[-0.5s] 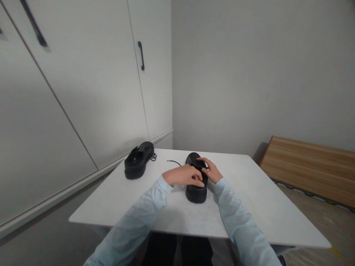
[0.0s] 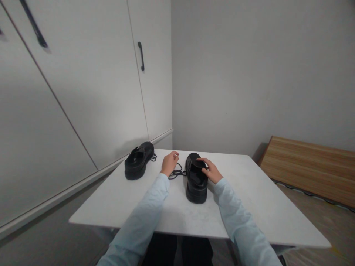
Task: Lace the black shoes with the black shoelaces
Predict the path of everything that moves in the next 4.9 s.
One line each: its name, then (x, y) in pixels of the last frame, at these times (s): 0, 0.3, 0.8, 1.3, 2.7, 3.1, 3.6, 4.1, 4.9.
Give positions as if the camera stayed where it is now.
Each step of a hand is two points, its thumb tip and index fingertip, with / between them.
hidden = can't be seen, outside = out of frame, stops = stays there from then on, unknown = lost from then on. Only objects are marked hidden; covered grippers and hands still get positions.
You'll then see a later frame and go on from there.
left hand: (177, 157)/(180, 155) (178, 163)/(175, 160) (181, 164)/(177, 166) (177, 164)/(175, 164) (181, 157)/(185, 157) (184, 160)/(187, 159) (184, 160)/(187, 160) (185, 160)/(188, 160) (187, 159)/(189, 160)
right hand: (203, 170)/(197, 160) (204, 170)/(197, 160) (202, 171)/(197, 157) (201, 170)/(198, 156) (196, 171)/(192, 163) (196, 171)/(192, 163) (197, 170)/(192, 162) (196, 166)/(192, 161) (196, 162)/(192, 159)

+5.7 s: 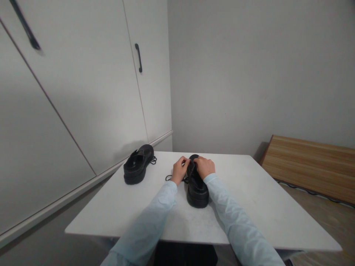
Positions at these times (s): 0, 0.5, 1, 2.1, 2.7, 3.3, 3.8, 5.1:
black shoelace: (185, 177) (185, 179) (184, 180) (169, 178) (170, 177) (170, 177) (171, 177) (182, 176)
left hand: (189, 160)/(189, 162) (191, 160)/(194, 160) (191, 160)/(191, 164) (198, 166)/(199, 166) (198, 166)/(199, 167) (200, 166)/(200, 166) (200, 165)/(200, 166) (177, 170)/(174, 173)
right hand: (195, 162)/(194, 164) (199, 157)/(197, 158) (199, 158)/(198, 158) (206, 164)/(205, 161) (203, 164)/(203, 162) (202, 165)/(205, 166) (201, 162)/(204, 167) (219, 151)/(219, 156)

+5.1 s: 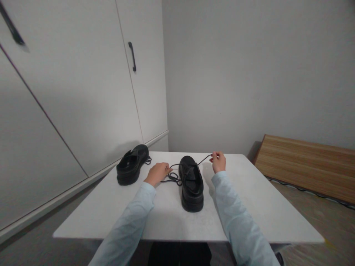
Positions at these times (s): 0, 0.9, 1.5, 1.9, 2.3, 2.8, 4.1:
left hand: (172, 170)/(168, 173) (171, 176)/(174, 177) (173, 182)/(174, 180) (166, 165)/(168, 166) (178, 162)/(178, 162) (186, 170)/(186, 170) (185, 156)/(182, 158)
right hand: (213, 150)/(213, 155) (215, 149)/(213, 153) (213, 149)/(212, 153) (211, 150)/(210, 153) (195, 156)/(196, 160) (186, 162)/(187, 166) (188, 172)/(190, 156)

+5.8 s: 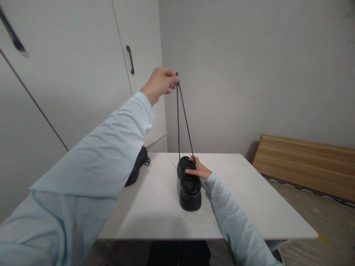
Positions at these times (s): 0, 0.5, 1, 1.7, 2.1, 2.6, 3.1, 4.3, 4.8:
black shoelace: (183, 122) (192, 119) (185, 129) (178, 162) (177, 168) (176, 168) (176, 170) (174, 174) (175, 175)
left hand: (181, 80)/(180, 81) (195, 78)/(193, 80) (187, 95)/(184, 96) (190, 143)/(187, 145) (190, 153)/(190, 155) (181, 155)/(180, 155) (181, 157)/(182, 157) (176, 165)/(177, 165) (177, 165)/(178, 165)
right hand: (186, 172)/(189, 155) (186, 171)/(190, 155) (186, 171)/(190, 154) (185, 169)/(189, 154) (185, 168)/(189, 153) (184, 168)/(189, 154) (185, 168)/(189, 154) (185, 168)/(185, 163) (186, 162)/(183, 164)

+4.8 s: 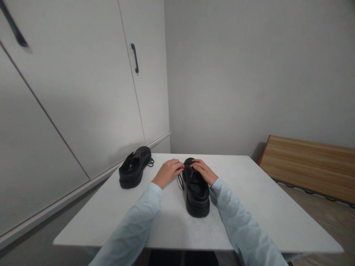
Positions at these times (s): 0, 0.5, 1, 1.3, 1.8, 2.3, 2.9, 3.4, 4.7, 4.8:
black shoelace: (181, 180) (181, 179) (181, 179) (181, 179) (180, 172) (191, 167) (207, 159) (209, 161) (209, 174) (209, 174)
left hand: (183, 169)/(184, 169) (185, 169)/(186, 169) (185, 171)/(187, 168) (182, 171)/(186, 167) (177, 161)/(176, 161) (182, 165)/(183, 162) (193, 174)/(198, 166) (193, 178)/(199, 174) stops
right hand: (193, 166)/(189, 168) (192, 172)/(189, 170) (191, 171)/(191, 171) (192, 171)/(190, 171) (196, 164)/(197, 166) (211, 153)/(212, 155) (234, 149)/(235, 151) (242, 149)/(243, 152) (202, 169)/(202, 168) (201, 170)/(201, 167)

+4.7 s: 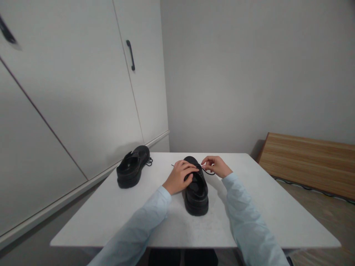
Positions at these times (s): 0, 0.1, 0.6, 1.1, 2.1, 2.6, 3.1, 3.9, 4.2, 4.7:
black shoelace: (209, 171) (209, 171) (209, 173) (208, 173) (198, 167) (198, 166) (196, 166) (180, 171) stops
left hand: (193, 175)/(200, 171) (193, 175)/(200, 170) (193, 174)/(197, 168) (196, 173)/(197, 173) (197, 173)/(198, 171) (197, 171)/(197, 171) (190, 164)/(192, 166) (167, 150)/(168, 153) (168, 149)/(169, 153) (159, 147)/(160, 150)
right hand: (202, 167)/(202, 165) (201, 168)/(201, 165) (201, 168)/(200, 165) (199, 164)/(199, 162) (196, 164)/(194, 163) (197, 162)/(197, 163) (196, 178)/(192, 160) stops

